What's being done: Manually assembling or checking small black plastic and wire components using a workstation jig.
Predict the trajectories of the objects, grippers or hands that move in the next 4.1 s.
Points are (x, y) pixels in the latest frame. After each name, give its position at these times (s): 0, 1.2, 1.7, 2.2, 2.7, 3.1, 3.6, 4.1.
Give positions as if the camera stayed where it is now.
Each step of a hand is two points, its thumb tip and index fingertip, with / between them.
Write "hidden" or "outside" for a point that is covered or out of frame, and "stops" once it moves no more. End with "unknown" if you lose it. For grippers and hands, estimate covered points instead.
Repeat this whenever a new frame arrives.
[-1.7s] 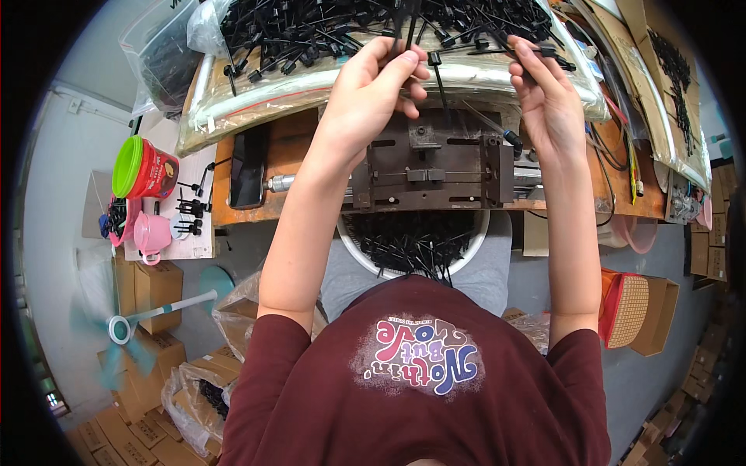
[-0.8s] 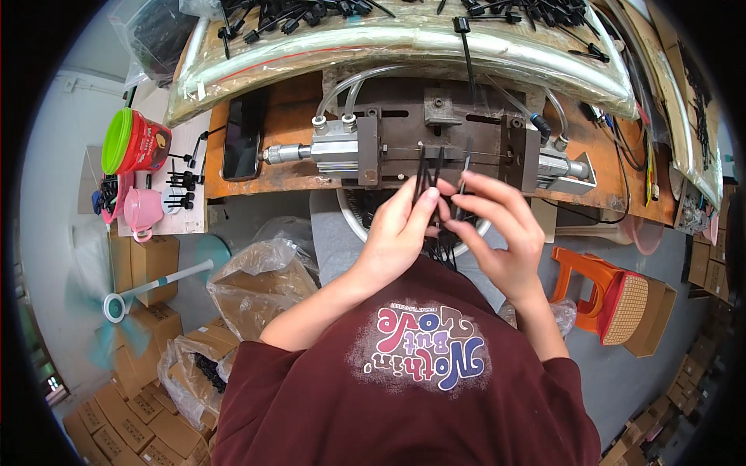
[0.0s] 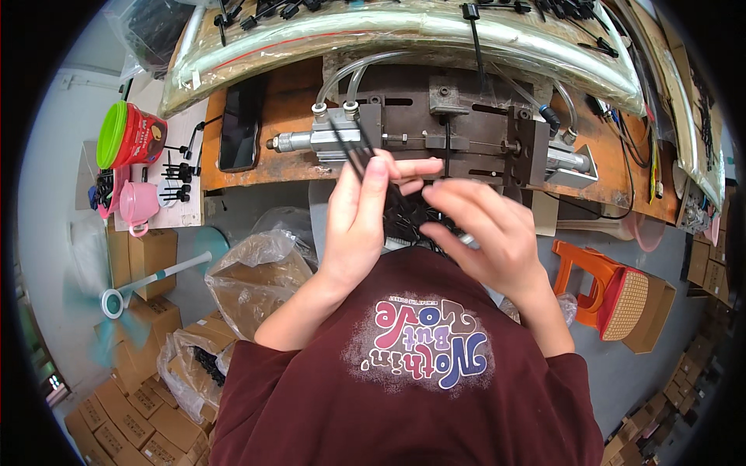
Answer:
bunch of black plastic stems: (371, 169) (411, 187) (365, 179) (388, 190) (360, 185) (405, 164) (448, 134) (449, 137)
black plastic stem with cap: (474, 33) (474, 33) (474, 33) (474, 33) (474, 33) (474, 33) (478, 27) (489, 171)
left hand: (372, 155)/(398, 169) (419, 194)/(440, 190) (378, 162)/(407, 170) (400, 169)/(436, 160) (403, 199)/(414, 154) (390, 209)/(396, 156) (446, 203)/(448, 183) (464, 207)/(470, 155)
right hand: (438, 224)/(437, 194) (440, 234)/(438, 211) (455, 202)/(449, 182) (435, 239)/(427, 219) (454, 201)/(452, 185) (447, 193)/(449, 174) (471, 44)/(487, 36) (511, 171)/(505, 159)

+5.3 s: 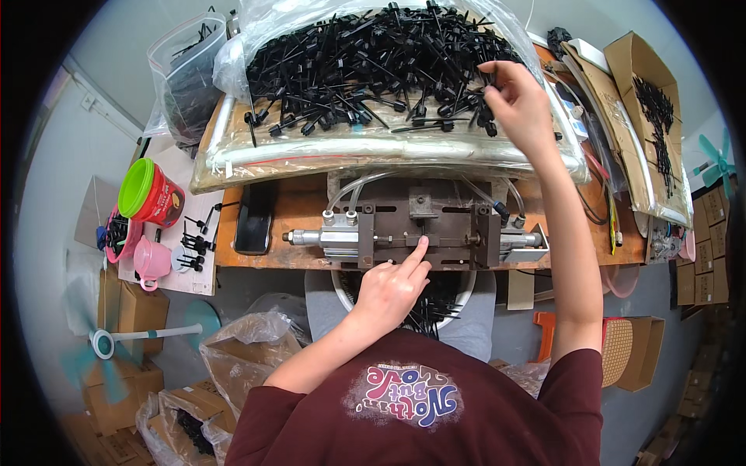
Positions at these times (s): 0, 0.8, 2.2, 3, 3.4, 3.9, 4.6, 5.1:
small bunch of black plastic stems: (487, 84) (465, 104) (355, 243) (375, 266) (397, 260) (422, 232) (423, 227) hidden
bunch of black capped stems: hidden hidden hidden hidden hidden (412, 115) (465, 73) (479, 154)
left hand: (421, 284)/(424, 270) (462, 135)/(445, 102) (364, 249)/(388, 259) (400, 288)/(401, 244) (390, 288)/(392, 259) (421, 284)/(421, 271) (420, 286)/(421, 273) (425, 239)/(418, 181)
right hand: (489, 89)/(485, 69) (469, 100)/(462, 90) (428, 283)/(426, 269) (426, 287)/(425, 272) (429, 267)/(431, 258) (439, 114)/(410, 93) (452, 81)/(454, 66) (460, 165)/(456, 143)

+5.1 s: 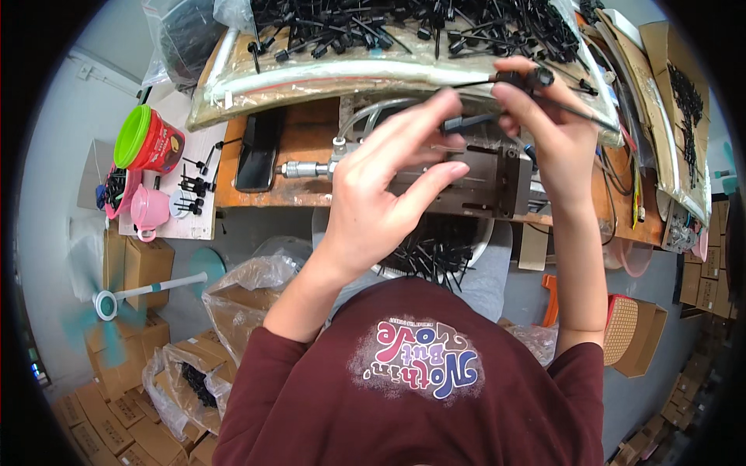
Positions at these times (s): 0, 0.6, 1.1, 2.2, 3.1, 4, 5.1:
bunch of black capped stems: (522, 84) (541, 193) (482, 248) (480, 245) (493, 200) hidden hidden
large bunch of black capped stems: hidden hidden hidden hidden (477, 41) (465, 39) (492, 35)
left hand: (455, 171)/(451, 101) (440, 230)/(441, 216) (464, 235)/(467, 196) (462, 246)/(470, 215) (476, 240)/(480, 208) (440, 225)/(444, 209) (463, 16)/(452, 4)
right hand: (500, 93)/(495, 70) (514, 187)/(529, 163) (480, 228)/(469, 206) (468, 217)/(464, 178) (501, 192)/(471, 181) (486, 46)/(473, 26) (475, 51)/(489, 48)

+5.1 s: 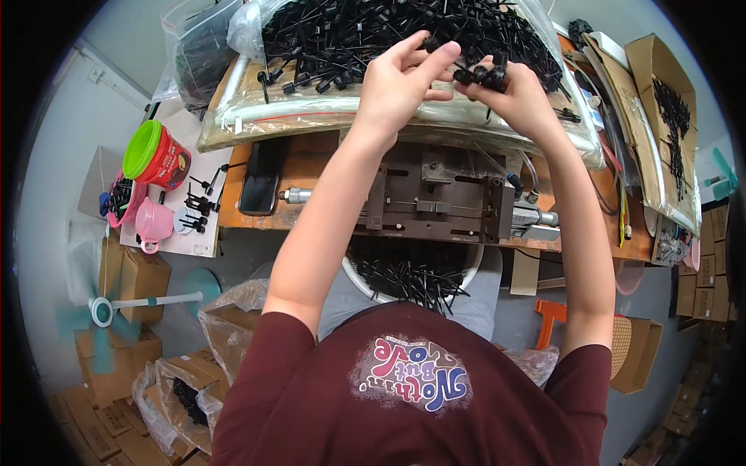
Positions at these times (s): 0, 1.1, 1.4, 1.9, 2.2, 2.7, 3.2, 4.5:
large bunch of black capped stems: (480, 75) (516, 211) (507, 216) (519, 213) (517, 222) (481, 257) (517, 241) (505, 269)
left hand: (454, 59)/(445, 47) (431, 248)/(436, 232) (438, 256)/(441, 231) (437, 278)/(440, 260) (433, 252)/(432, 239) (456, 272)/(463, 241) (429, 255)/(432, 241) (441, 258)/(443, 236)
right hand: (465, 90)/(478, 86) (498, 204)/(494, 199) (491, 211)/(488, 209) (503, 202)/(498, 199) (498, 219)/(494, 213) (473, 261)/(471, 227) (493, 230)/(494, 227) (494, 249)/(488, 220)

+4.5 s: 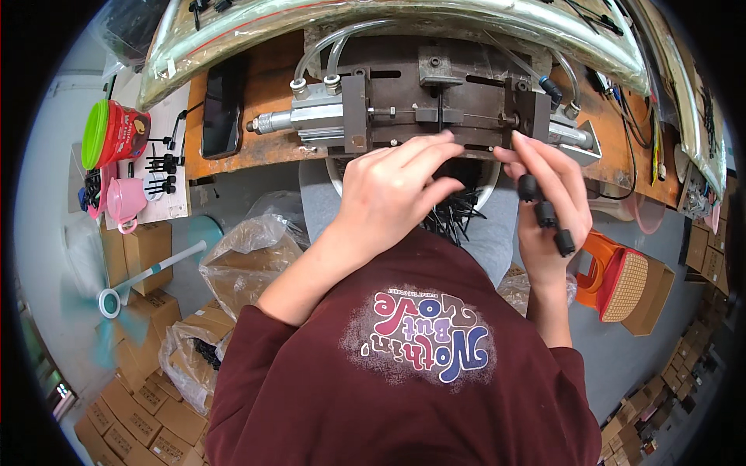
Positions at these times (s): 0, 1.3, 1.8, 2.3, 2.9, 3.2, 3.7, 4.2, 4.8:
large bunch of black capped stems: (543, 210) (528, 222) (539, 216) hidden hidden hidden hidden hidden hidden
handful of black capped stems: hidden hidden outside outside outside outside outside (562, 118) (551, 140)
left hand: (450, 183)/(453, 156) (447, 193)/(449, 170) (439, 175)/(441, 156) (440, 188)/(444, 162) (435, 175)/(437, 158) (433, 174)/(436, 157) (442, 193)/(448, 168) (440, 192)/(452, 166) (444, 182)/(448, 154)
right hand: (522, 175)/(517, 137) (493, 153)/(501, 122) (548, 148)/(550, 104) (571, 19)/outside outside outside outside (533, 97)/(540, 70) (529, 140)/(526, 125)

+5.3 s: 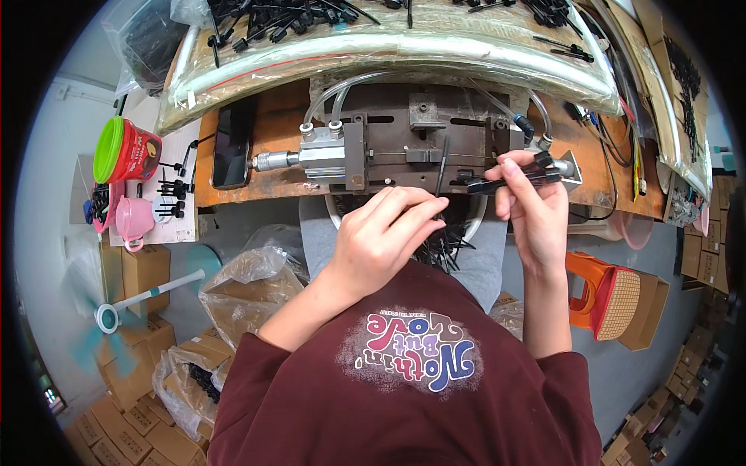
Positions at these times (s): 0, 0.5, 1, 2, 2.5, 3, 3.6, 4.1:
handful of black capped stems: (519, 177) (517, 191) (498, 179) (535, 177) (552, 165) (543, 210) (486, 224) (496, 195)
left hand: (433, 225)/(437, 205) (428, 207)/(428, 189) (454, 246)/(462, 223) (428, 209)/(431, 190) (433, 231)/(433, 211) (428, 205)/(429, 189) (452, 247)/(462, 207) (422, 213)/(426, 194)
right hand: (508, 166)/(502, 158) (507, 193)/(504, 182) (486, 180)/(480, 181) (532, 171)/(520, 166) (535, 162)/(527, 142) (506, 184)/(521, 167) (471, 213)/(472, 184) (463, 213)/(492, 170)

